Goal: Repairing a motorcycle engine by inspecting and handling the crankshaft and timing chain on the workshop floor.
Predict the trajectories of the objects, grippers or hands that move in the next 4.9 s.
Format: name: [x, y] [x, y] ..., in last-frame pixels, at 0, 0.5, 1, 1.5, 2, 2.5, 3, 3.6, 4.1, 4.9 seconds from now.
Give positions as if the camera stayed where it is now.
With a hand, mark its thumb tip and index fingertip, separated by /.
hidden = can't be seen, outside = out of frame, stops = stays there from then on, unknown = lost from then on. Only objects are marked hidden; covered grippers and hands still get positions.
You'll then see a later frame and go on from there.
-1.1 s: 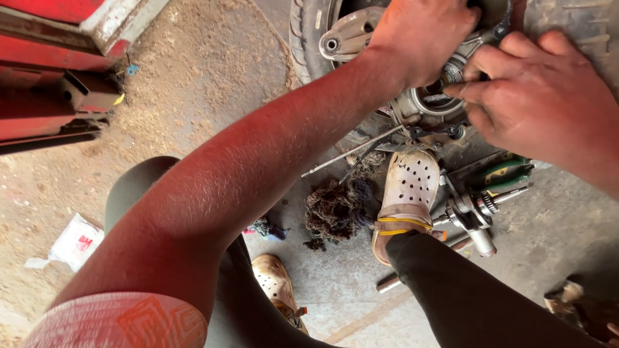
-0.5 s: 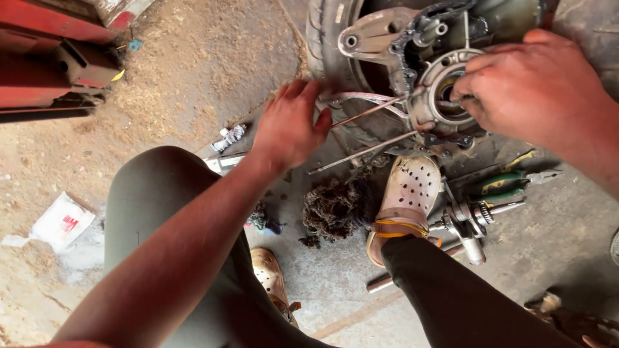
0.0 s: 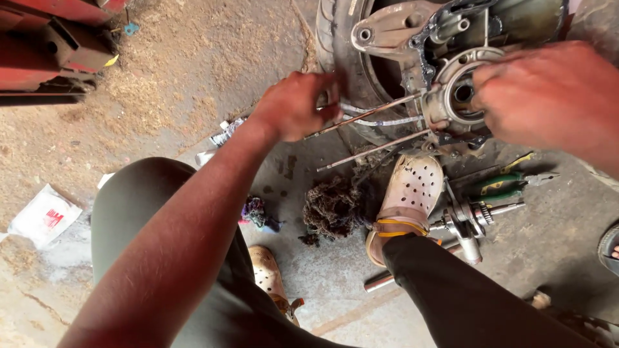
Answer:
left hand: [338, 118]/[335, 112] [344, 95]/[337, 99] [344, 98]/[339, 99] [342, 105]/[347, 95] [345, 112]/[347, 99] [345, 108]/[347, 95] [340, 106]/[343, 98] [346, 113]/[348, 101] [346, 115]/[349, 100] [354, 116]/[353, 104]
right hand: [496, 104]/[499, 98] [471, 104]/[489, 97] [491, 101]/[503, 95] [474, 103]/[477, 84] [501, 93]/[487, 102] [488, 114]/[472, 104] [473, 98]/[485, 93] [475, 101]/[482, 89] [523, 199]/[515, 199] [520, 212]/[505, 207]

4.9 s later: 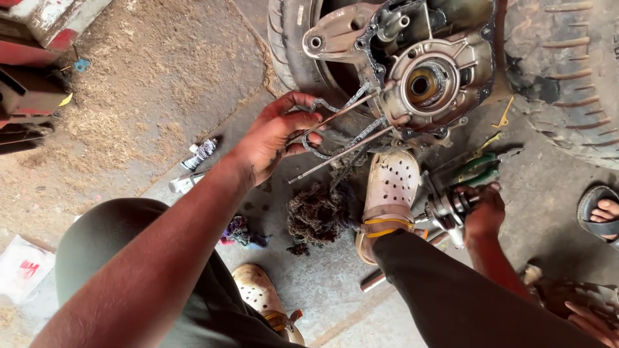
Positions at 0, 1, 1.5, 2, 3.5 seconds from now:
steel crankshaft with connecting rod: [447, 207] [577, 94] [530, 86] [453, 73] [422, 78]
left hand: [318, 119]/[316, 106] [319, 118]/[317, 106] [319, 115]/[319, 104] [319, 110]/[319, 98] [313, 107]/[311, 93]
right hand: [491, 188]/[478, 184] outside/[617, 178] unknown

